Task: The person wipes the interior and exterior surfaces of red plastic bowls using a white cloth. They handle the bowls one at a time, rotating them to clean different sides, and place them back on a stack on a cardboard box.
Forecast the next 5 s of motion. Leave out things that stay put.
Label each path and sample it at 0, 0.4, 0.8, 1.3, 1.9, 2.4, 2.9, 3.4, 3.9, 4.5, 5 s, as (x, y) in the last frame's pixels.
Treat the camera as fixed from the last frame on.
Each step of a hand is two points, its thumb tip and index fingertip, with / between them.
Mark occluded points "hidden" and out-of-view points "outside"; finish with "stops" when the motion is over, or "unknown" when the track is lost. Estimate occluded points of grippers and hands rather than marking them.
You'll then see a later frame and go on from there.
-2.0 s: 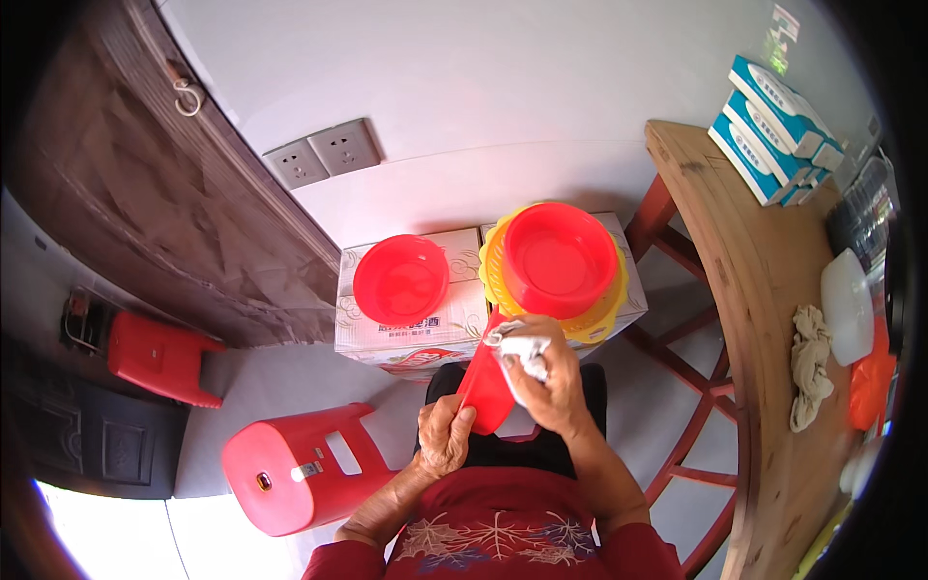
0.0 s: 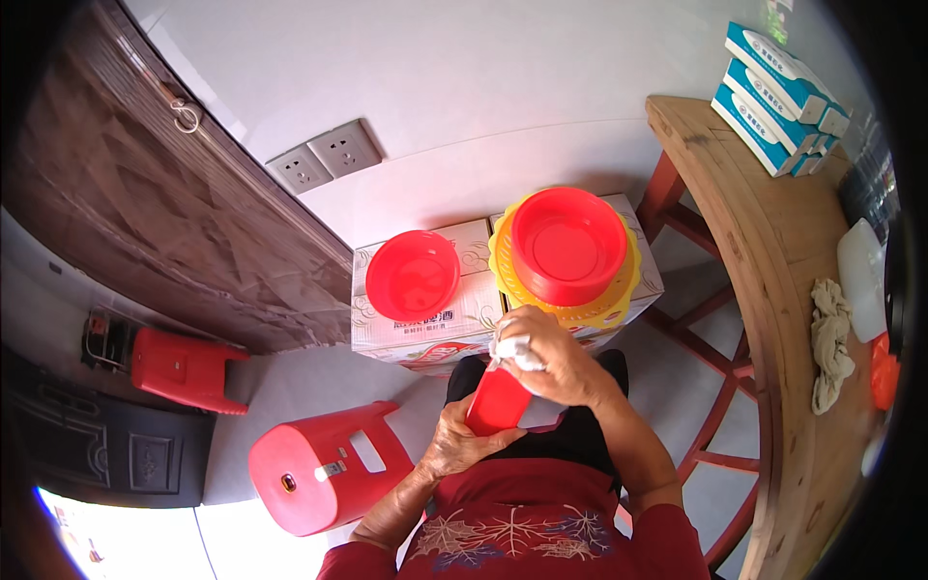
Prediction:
red plastic bowl: (500, 391) (493, 385) (489, 383) (475, 365) (466, 367) (481, 350) (494, 378) (494, 398) (505, 401) (505, 392) (490, 398)
white wiping cloth: (515, 352) (507, 363) (503, 346) (533, 321) (506, 326) (441, 421) (533, 321) (516, 367) (518, 376) (543, 327) (495, 388)
left hand: (521, 435)/(510, 402) (516, 431)/(504, 408) (509, 432)/(495, 404) (466, 414)/(449, 359) (429, 387)/(433, 352) (451, 388)/(448, 379) (476, 415)/(475, 425) (490, 431)/(479, 434) (512, 444)/(507, 416) (518, 454)/(500, 432) (511, 447)/(492, 423)
right hand: (508, 364)/(507, 349) (497, 380)/(496, 356) (491, 361)/(492, 338) (513, 332)/(518, 310) (500, 339)/(506, 315) (456, 430)/(442, 408) (517, 324)/(522, 321) (505, 368)/(509, 337) (511, 381)/(505, 359) (529, 339)/(531, 314) (487, 388)/(490, 363)

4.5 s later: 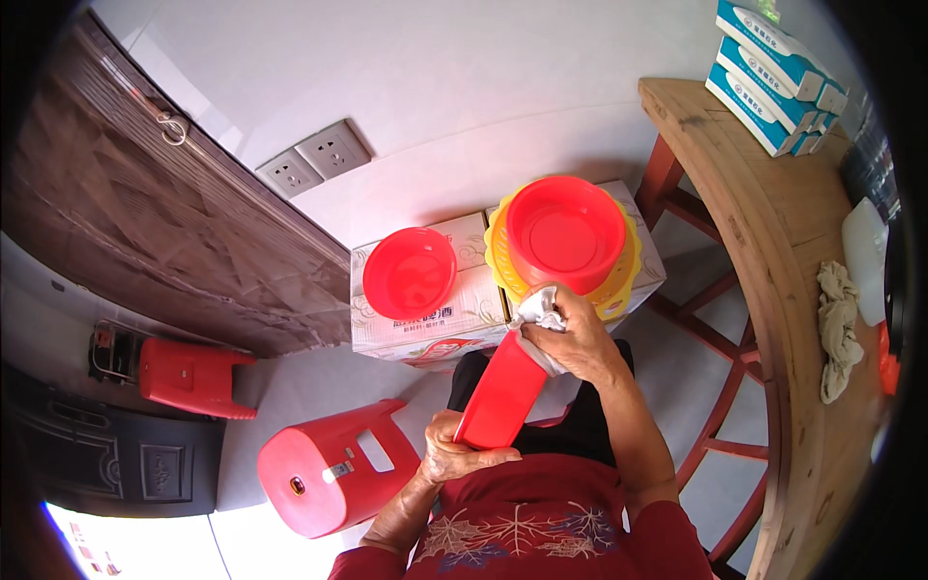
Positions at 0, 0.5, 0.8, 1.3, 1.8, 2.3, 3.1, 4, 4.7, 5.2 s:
red plastic bowl: (503, 389) (488, 395) (502, 392) (496, 383) (497, 385) (473, 369) (487, 375) (483, 339) (477, 329) (476, 336)
white wiping cloth: (539, 320) (491, 386) (536, 323) (469, 404) (534, 319) (518, 331) (497, 330) (574, 317) (490, 335) (507, 325)
left hand: (519, 451)/(500, 430) (512, 444)/(492, 421) (515, 456)/(499, 429) (509, 445)/(490, 416) (505, 449)/(489, 423) (464, 429)/(440, 371) (458, 403)/(461, 378) (421, 372)/(395, 351) (432, 366)/(437, 346) (417, 369)/(436, 347)
right hand: (525, 333)/(526, 308) (483, 386)/(484, 360) (519, 335)/(513, 320) (465, 401)/(465, 380) (512, 328)/(512, 313) (504, 334)/(512, 302) (496, 325)/(494, 312) (541, 328)/(554, 298) (497, 345)/(488, 311) (515, 365)/(502, 341)

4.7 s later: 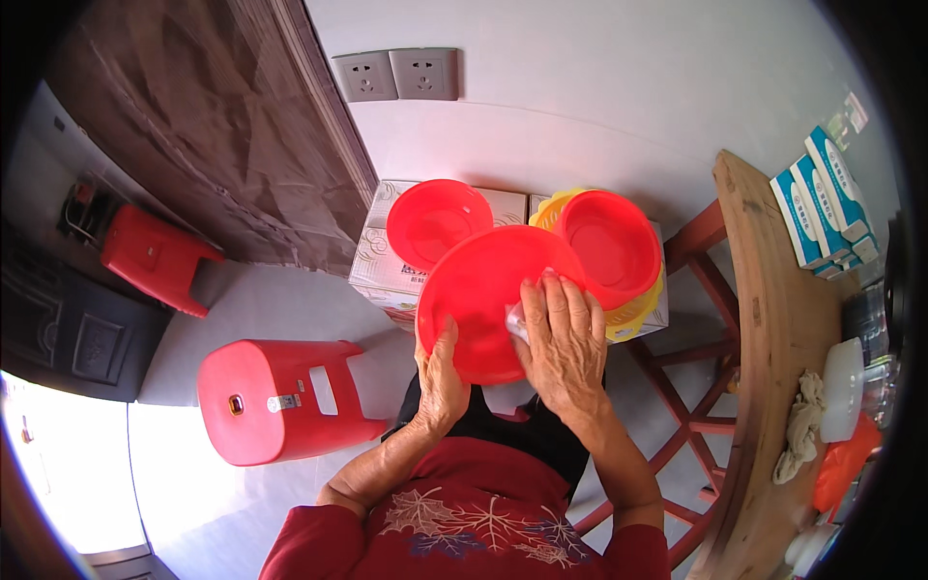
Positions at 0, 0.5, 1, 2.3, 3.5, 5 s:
red plastic bowl: (500, 304) (499, 311) (519, 320) (503, 319) stops
white wiping cloth: (521, 316) (536, 312) (486, 286) (513, 316) (487, 349) (515, 359)
left hand: (445, 326)/(451, 308) (431, 325)/(451, 308) (435, 325)/(461, 304) (421, 321)/(443, 302) (422, 338)/(426, 306) (439, 337)/(456, 315)
right hand: (522, 328)/(529, 292) (529, 353)/(526, 326) (486, 318)/(492, 290) (524, 345)/(512, 318) (490, 374)/(483, 349) (513, 394)/(519, 379)

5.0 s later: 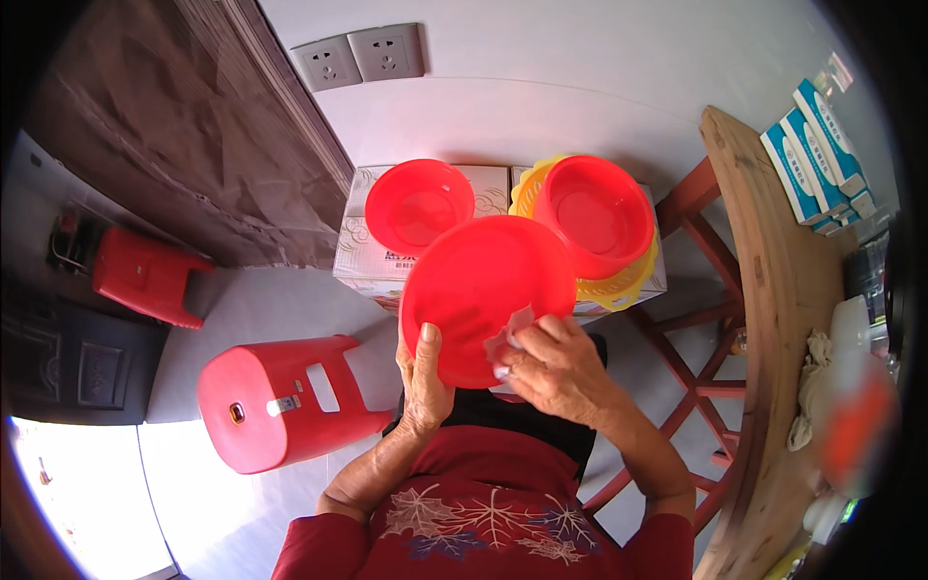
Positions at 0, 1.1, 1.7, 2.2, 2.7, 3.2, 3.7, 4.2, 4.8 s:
red plastic bowl: (489, 300) (519, 308) (527, 330) (532, 327) (531, 333) (539, 336) (535, 332) (541, 339) (528, 321)
white wiping cloth: (509, 339) (560, 280) (588, 284) (553, 335) (514, 280) (538, 290) (585, 293) (575, 278) (529, 353)
left hand: (425, 324)/(443, 298) (473, 322)/(446, 268) (490, 324)/(471, 277) (487, 319)/(471, 274) (471, 318)/(482, 290) (464, 313)/(486, 290) (487, 322)/(486, 287) (498, 328)/(491, 289) (484, 301)/(479, 263)
right hand: (511, 376)/(515, 359) (544, 318)/(550, 301) (571, 322)/(574, 306) (548, 367)/(553, 362) (511, 327)/(511, 312) (525, 327)/(524, 310) (578, 303)/(589, 287) (571, 295)/(579, 281) (528, 389)/(533, 374)

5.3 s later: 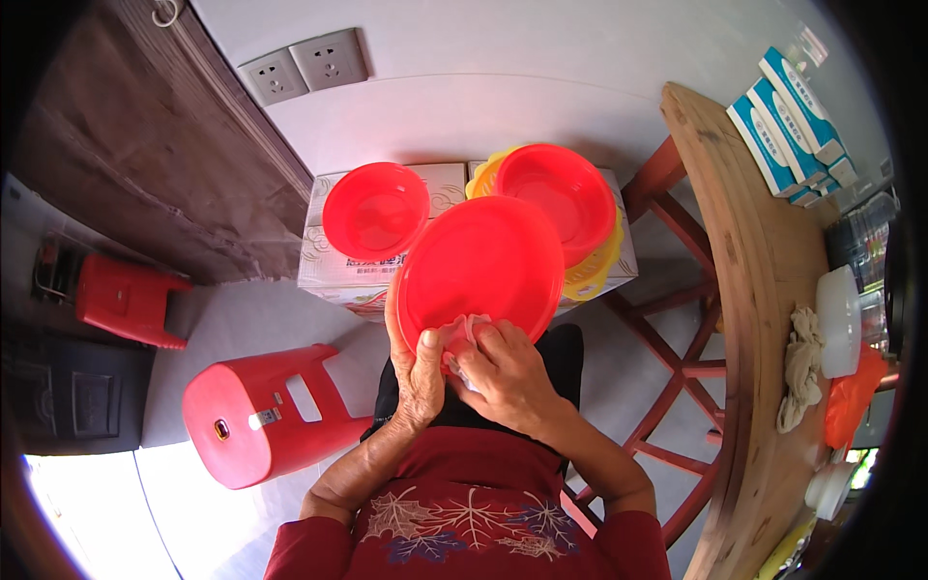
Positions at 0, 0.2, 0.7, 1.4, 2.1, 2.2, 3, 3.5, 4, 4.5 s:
red plastic bowl: (480, 281) (477, 299) (480, 299) (481, 304) (457, 303) (452, 303) (468, 336) (486, 356) (504, 343) (485, 325)
white wiping cloth: (463, 338) (487, 338) (463, 344) (458, 355) (444, 356) (452, 354) (509, 318) (476, 269) (493, 276) (518, 282)
left hand: (430, 328)/(402, 278) (415, 321)/(401, 275) (424, 320)/(406, 276) (415, 301)/(411, 262) (398, 319)/(389, 282) (395, 317)/(387, 280) (418, 322)/(423, 286) (436, 329)/(447, 296) (450, 326)/(457, 290) (432, 311)/(434, 276)
right hand: (462, 375)/(461, 351) (492, 372)/(490, 355) (466, 369)/(460, 353) (459, 382)/(463, 365) (445, 384)/(444, 368) (453, 383)/(452, 366) (513, 349)/(511, 338) (484, 305)/(478, 281) (497, 308)/(492, 287) (514, 309)/(516, 292)

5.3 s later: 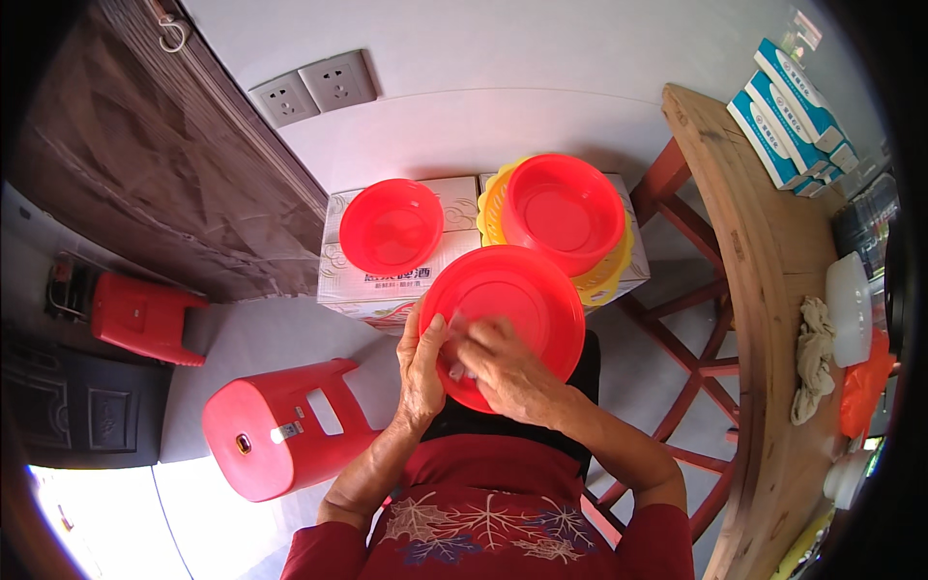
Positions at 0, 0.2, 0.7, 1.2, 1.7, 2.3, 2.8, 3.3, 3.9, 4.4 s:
red plastic bowl: (502, 328) (504, 333) (490, 329) (499, 321) (486, 316) (468, 314) (442, 294) (452, 302) (467, 360) (397, 308)
white wiping cloth: (458, 344) (457, 347) (515, 267) (447, 323) (499, 285) (483, 363) (441, 366) (554, 287) (497, 266) (433, 366)
left hand: (434, 320)/(444, 298) (427, 319)/(446, 298) (427, 322)/(433, 291) (423, 323)/(430, 292) (429, 326)/(412, 288) (416, 332)/(394, 291) (394, 323)/(374, 293) (411, 326)/(427, 306) (450, 357)/(459, 325) (444, 328)/(454, 298)
right hand: (479, 370)/(454, 341) (463, 374)/(449, 347) (518, 302)/(522, 286) (456, 349)/(442, 306) (510, 322)/(493, 279) (500, 380)/(477, 362) (455, 402)/(443, 378) (541, 313)/(547, 278) (500, 293)/(488, 261) (441, 398)/(433, 385)

